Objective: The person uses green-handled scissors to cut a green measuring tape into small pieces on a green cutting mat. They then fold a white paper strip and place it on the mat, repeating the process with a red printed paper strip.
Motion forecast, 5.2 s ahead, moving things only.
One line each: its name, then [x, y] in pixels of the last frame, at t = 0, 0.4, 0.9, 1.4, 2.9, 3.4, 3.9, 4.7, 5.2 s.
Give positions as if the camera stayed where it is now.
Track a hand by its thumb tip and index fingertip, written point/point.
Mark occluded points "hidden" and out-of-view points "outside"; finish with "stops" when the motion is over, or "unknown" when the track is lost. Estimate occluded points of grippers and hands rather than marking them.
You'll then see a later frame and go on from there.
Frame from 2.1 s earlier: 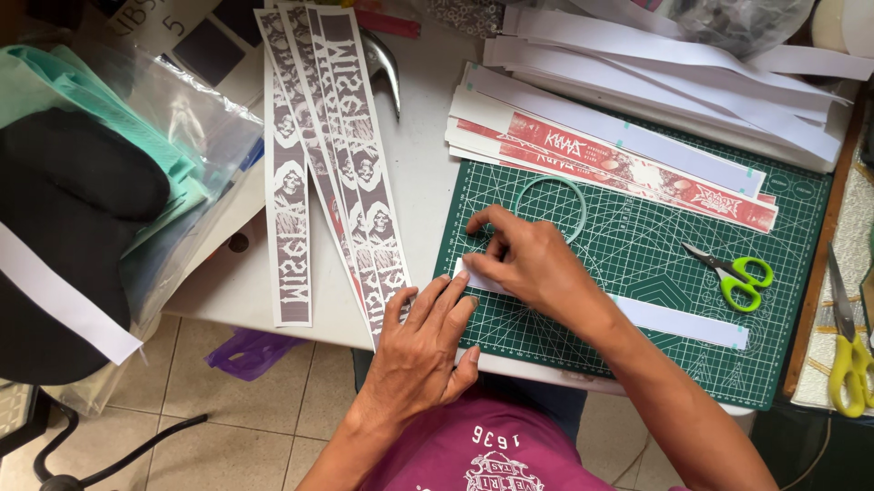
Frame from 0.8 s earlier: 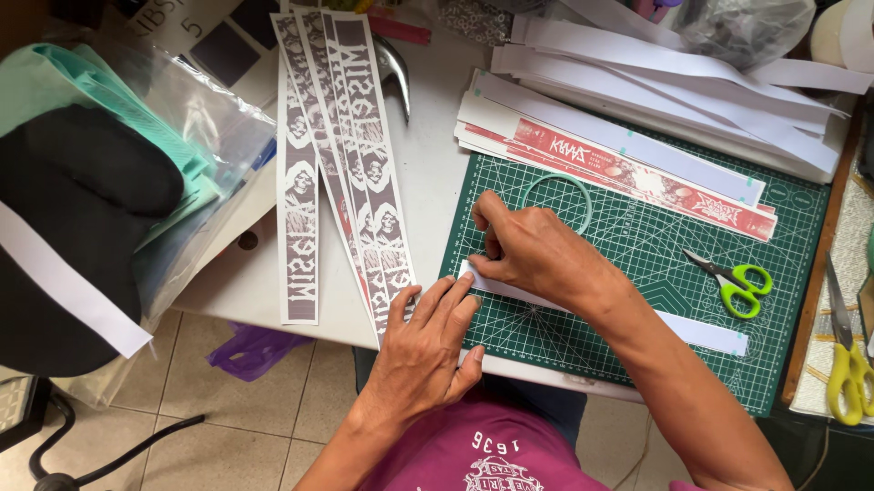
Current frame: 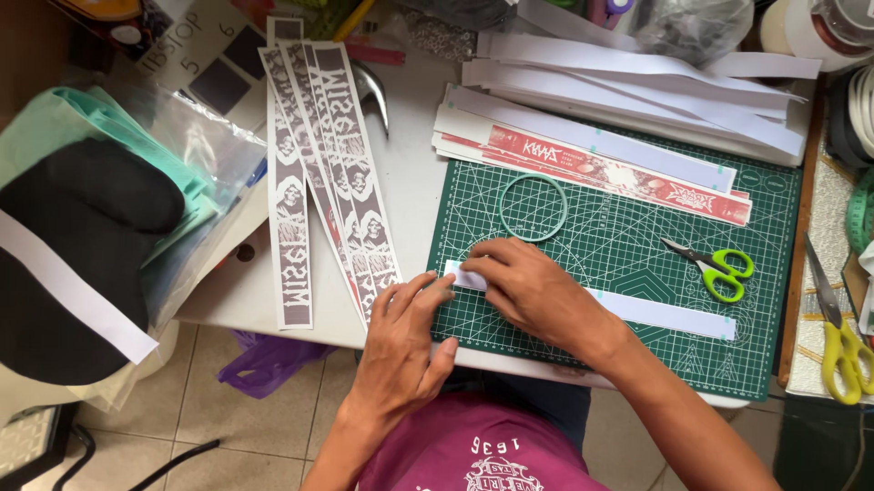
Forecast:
left hand: [454, 340]/[445, 284] [449, 347]/[440, 281] [423, 321]/[401, 273] [449, 323]/[424, 275] [443, 337]/[421, 298] [444, 336]/[424, 298] [444, 338]/[428, 301] [414, 342]/[403, 306] [416, 341]/[405, 306]
right hand: [481, 288]/[467, 267] [478, 300]/[475, 285] [476, 302]/[492, 280] [473, 315]/[480, 289] [460, 275]/[455, 249] [456, 276]/[456, 250] [455, 278]/[458, 252] [454, 275]/[460, 261] [456, 275]/[462, 259]

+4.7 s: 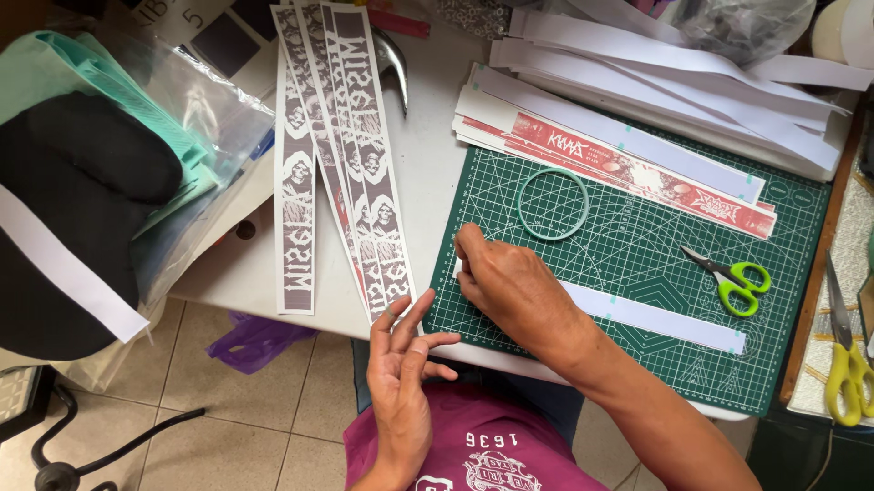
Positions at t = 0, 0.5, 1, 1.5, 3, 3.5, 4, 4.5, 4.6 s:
white paper and ribbon strip with green tape tabs: [601, 306] [601, 306] [601, 306] [601, 306] [578, 300] [592, 302] [630, 328] [662, 307] [665, 308]
left hand: [417, 334]/[407, 295] [419, 334]/[409, 296] [419, 335]/[410, 295] [378, 316]/[363, 275] [561, 348]/[580, 311] [565, 345]/[588, 310] [545, 302]/[585, 245] [517, 263]/[554, 221] [534, 293]/[573, 248]
right hand: [463, 268]/[470, 254] [465, 268]/[473, 252] [465, 270]/[473, 254] [655, 293]/[658, 275] [723, 345]/[731, 341] [714, 353]/[748, 320] [774, 411]/[832, 367] [760, 376]/[800, 340] [770, 376]/[815, 338]

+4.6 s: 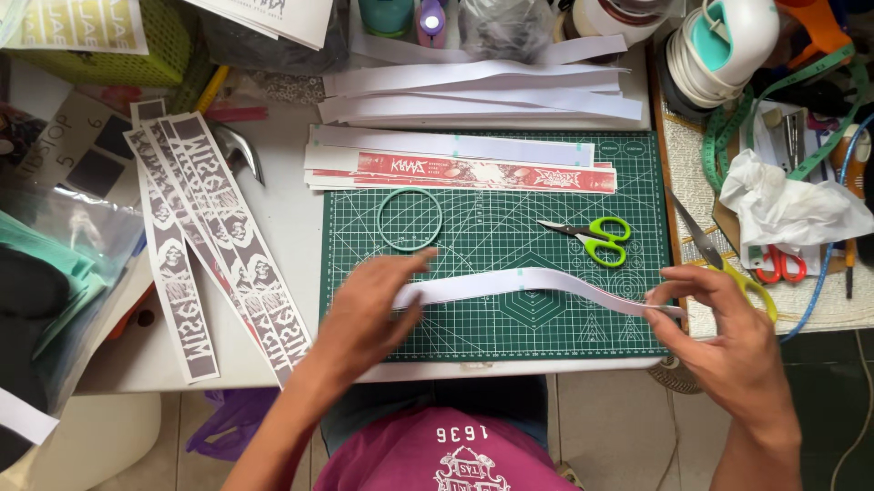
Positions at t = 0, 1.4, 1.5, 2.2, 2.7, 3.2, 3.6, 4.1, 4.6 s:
white paper and ribbon strip with green tape tabs: [522, 280] [450, 297] stops
left hand: [420, 301]/[432, 251] [361, 360]/[387, 315] [406, 339]/[412, 302] [581, 368]/[573, 325] [581, 363]/[579, 324] [581, 363]/[580, 323] [578, 358]/[576, 325] [577, 354]/[572, 328] [576, 350]/[571, 328]
right hand: [652, 313]/[670, 267] [632, 328]/[621, 300] [645, 323]/[636, 297] [606, 315]/[591, 283] [607, 306]/[597, 285] [610, 309]/[599, 278] [613, 324]/[597, 291] [641, 334]/[616, 303] [598, 346]/[598, 327]

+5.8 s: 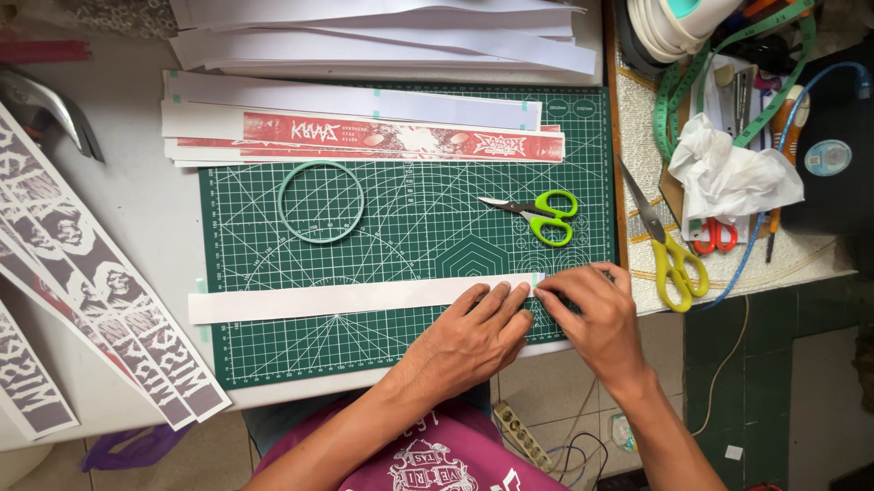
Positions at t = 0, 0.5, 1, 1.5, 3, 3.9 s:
left hand: [523, 335]/[517, 313] [515, 339]/[513, 313] [519, 335]/[516, 311] [535, 351]/[520, 314] [422, 364]/[391, 319] [417, 379]/[379, 326]
right hand: [542, 295]/[544, 286] [547, 331]/[535, 298] [549, 319]/[539, 277] [559, 305]/[559, 263] [425, 292]/[406, 270] [450, 300]/[416, 261]

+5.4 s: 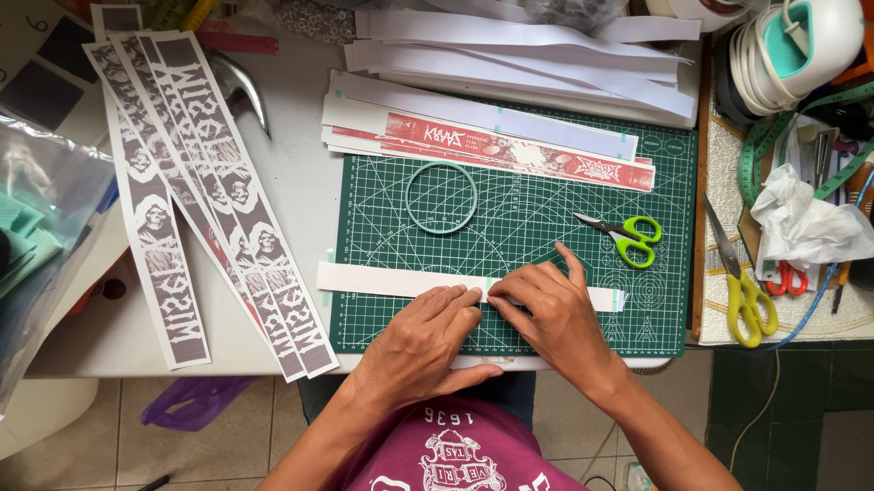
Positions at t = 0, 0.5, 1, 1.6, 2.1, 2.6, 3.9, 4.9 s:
white paper and ribbon strip with green tape tabs: [472, 286] [472, 286] [472, 286] [472, 286] [472, 286] [540, 288] stops
left hand: [499, 372]/[468, 318] [499, 375]/[466, 321] [499, 375]/[468, 318] [496, 368]/[471, 309] [485, 367]/[459, 320] [509, 386]/[483, 345] [443, 363]/[406, 304] [419, 369]/[375, 323]
right hand: [492, 302]/[494, 295] [492, 299]/[495, 290] [498, 329]/[489, 298] [488, 335]/[488, 297] [537, 343]/[550, 299] [599, 334]/[609, 302] [433, 279]/[418, 255] [421, 311]/[396, 281]

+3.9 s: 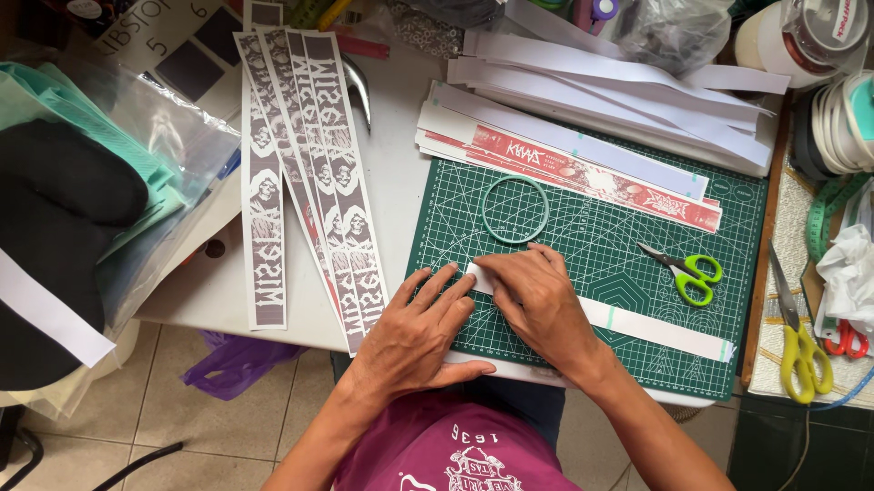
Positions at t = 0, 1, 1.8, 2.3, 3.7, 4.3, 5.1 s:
left hand: [491, 368]/[461, 306] [472, 368]/[431, 319] [476, 357]/[455, 300] [472, 363]/[452, 306] [476, 378]/[453, 308] [479, 388]/[453, 311] [464, 359]/[438, 286]
right hand: [492, 285]/[482, 261] [475, 315]/[456, 282] [506, 315]/[483, 277] [490, 323]/[474, 299] [475, 286]/[477, 277] [484, 311]/[471, 280] [565, 327]/[564, 309]

